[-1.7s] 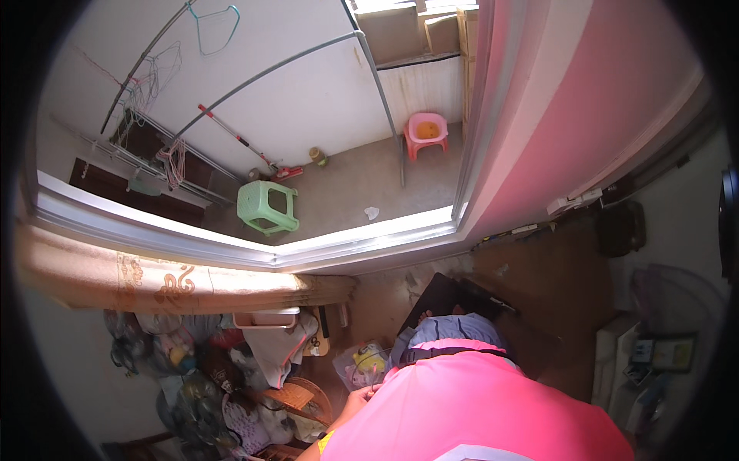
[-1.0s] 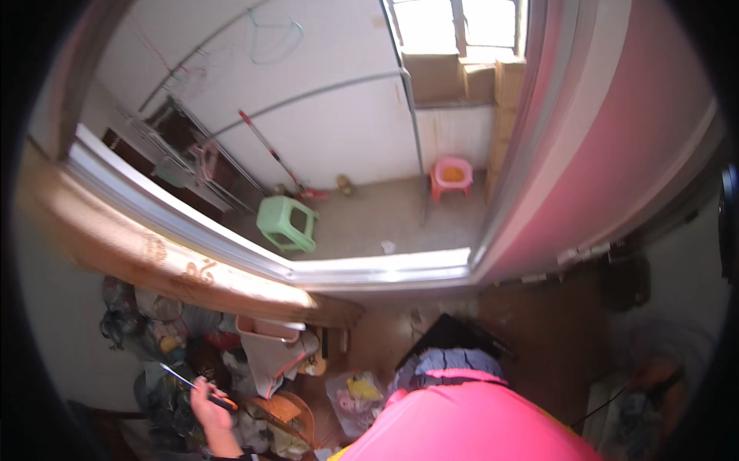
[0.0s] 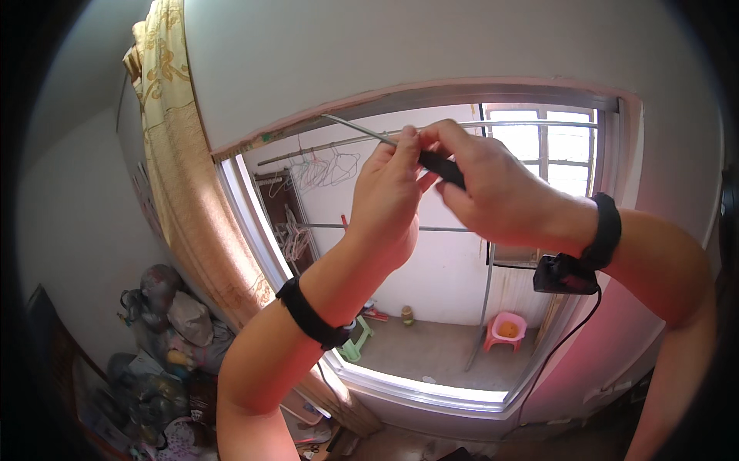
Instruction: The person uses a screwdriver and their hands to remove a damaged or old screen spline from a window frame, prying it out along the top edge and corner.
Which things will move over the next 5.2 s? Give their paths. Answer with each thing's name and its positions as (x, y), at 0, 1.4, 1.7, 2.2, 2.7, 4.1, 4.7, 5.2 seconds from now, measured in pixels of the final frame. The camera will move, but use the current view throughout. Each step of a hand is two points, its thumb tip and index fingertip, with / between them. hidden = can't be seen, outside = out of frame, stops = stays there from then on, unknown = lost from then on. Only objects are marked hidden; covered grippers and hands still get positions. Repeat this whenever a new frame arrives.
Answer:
black and orange screwdriver: (406, 150) (490, 88) (452, 92) (443, 92) (398, 94) (377, 97) (368, 102) (380, 100)
left hand: (402, 127)/(423, 138) (359, 123)/(358, 130) (356, 126)/(353, 134) (351, 124)/(352, 125) (352, 124)/(356, 120) (358, 132)/(364, 118) (363, 139)/(366, 117) (359, 139)/(364, 115)
right hand: (426, 203)/(421, 147) (514, 99)/(490, 86) (495, 104)/(461, 88) (491, 104)/(450, 86) (431, 108)/(428, 103) (425, 106)/(386, 92) (406, 113)/(383, 102) (414, 110)/(382, 98)

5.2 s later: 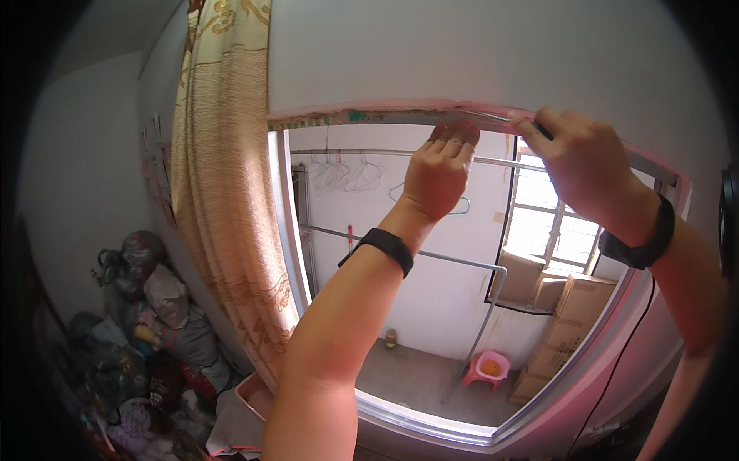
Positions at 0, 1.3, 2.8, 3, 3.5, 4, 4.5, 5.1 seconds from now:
black and orange screwdriver: (517, 121) (489, 116) (487, 112) (509, 117) (484, 108) (505, 117) (577, 131) (588, 134)
right hand: (547, 142)/(521, 120) (519, 135)/(498, 115) (517, 131)/(493, 111) (536, 135)/(510, 114) (507, 129)/(483, 108) (550, 138)/(530, 120) (613, 149)/(588, 125) (622, 146)/(597, 124)

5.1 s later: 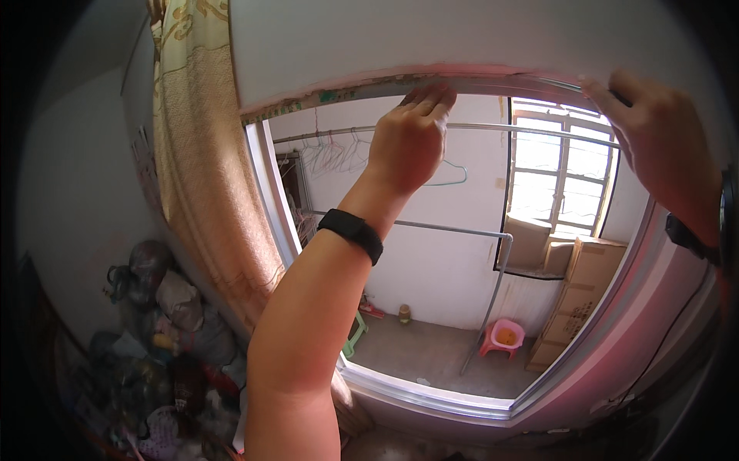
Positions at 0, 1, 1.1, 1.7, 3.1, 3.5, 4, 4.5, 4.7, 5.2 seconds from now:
black and orange screwdriver: (587, 90) (505, 81) (485, 79) (433, 76) (594, 95) (592, 103) (583, 95) (600, 135) (628, 199) (647, 236)
old worn spline strip: (372, 86) (372, 86) (372, 86) (372, 86) (372, 86) (372, 86) (372, 86) (372, 86) (372, 86) (437, 85)
left hand: (439, 117)/(453, 93) (445, 120)/(457, 97) (447, 121)/(459, 97) (450, 122)/(458, 104) (437, 121)/(453, 95) (434, 123)/(450, 96) (435, 121)/(450, 96) (462, 104)/(463, 93) (494, 89)/(480, 91) (488, 84)/(487, 88)
right hand: (626, 103)/(596, 78) (544, 104)/(512, 77) (519, 101)/(492, 75) (466, 95)/(454, 82) (632, 121)/(608, 95) (625, 128)/(604, 109) (616, 117)/(593, 101) (631, 163)/(615, 143) (650, 226)/(641, 208) (658, 259)/(657, 246)

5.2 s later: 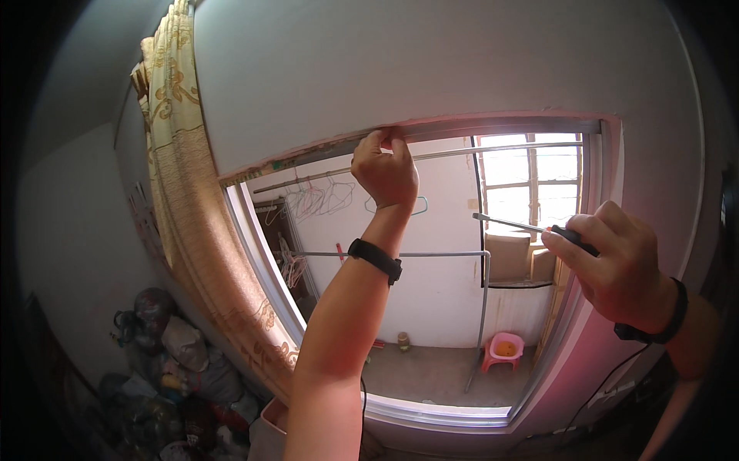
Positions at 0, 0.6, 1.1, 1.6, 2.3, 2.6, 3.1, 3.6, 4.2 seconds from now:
black and orange screwdriver: (545, 232) (571, 244) (592, 262) (592, 265) (578, 276) (577, 276) (574, 283) (561, 286) (543, 311)
old worn spline strip: (364, 138) (362, 138) (343, 143) (322, 161) (318, 151) (323, 146) (284, 166) (308, 154) (286, 154)
left hand: (393, 133)/(394, 136) (398, 130)/(395, 133) (362, 139)/(364, 136) (307, 153)/(313, 154) (344, 149)/(348, 144) (339, 148)/(344, 150) (277, 166)/(275, 170) (328, 150)/(318, 152) (293, 159)/(297, 157)
right hand: (567, 250)/(556, 238) (596, 262)/(583, 250) (616, 279)/(602, 270) (613, 282)/(600, 269) (601, 288)/(588, 279) (602, 289)/(589, 280) (596, 296)/(583, 284) (581, 298)/(568, 289) (564, 325)/(553, 315)

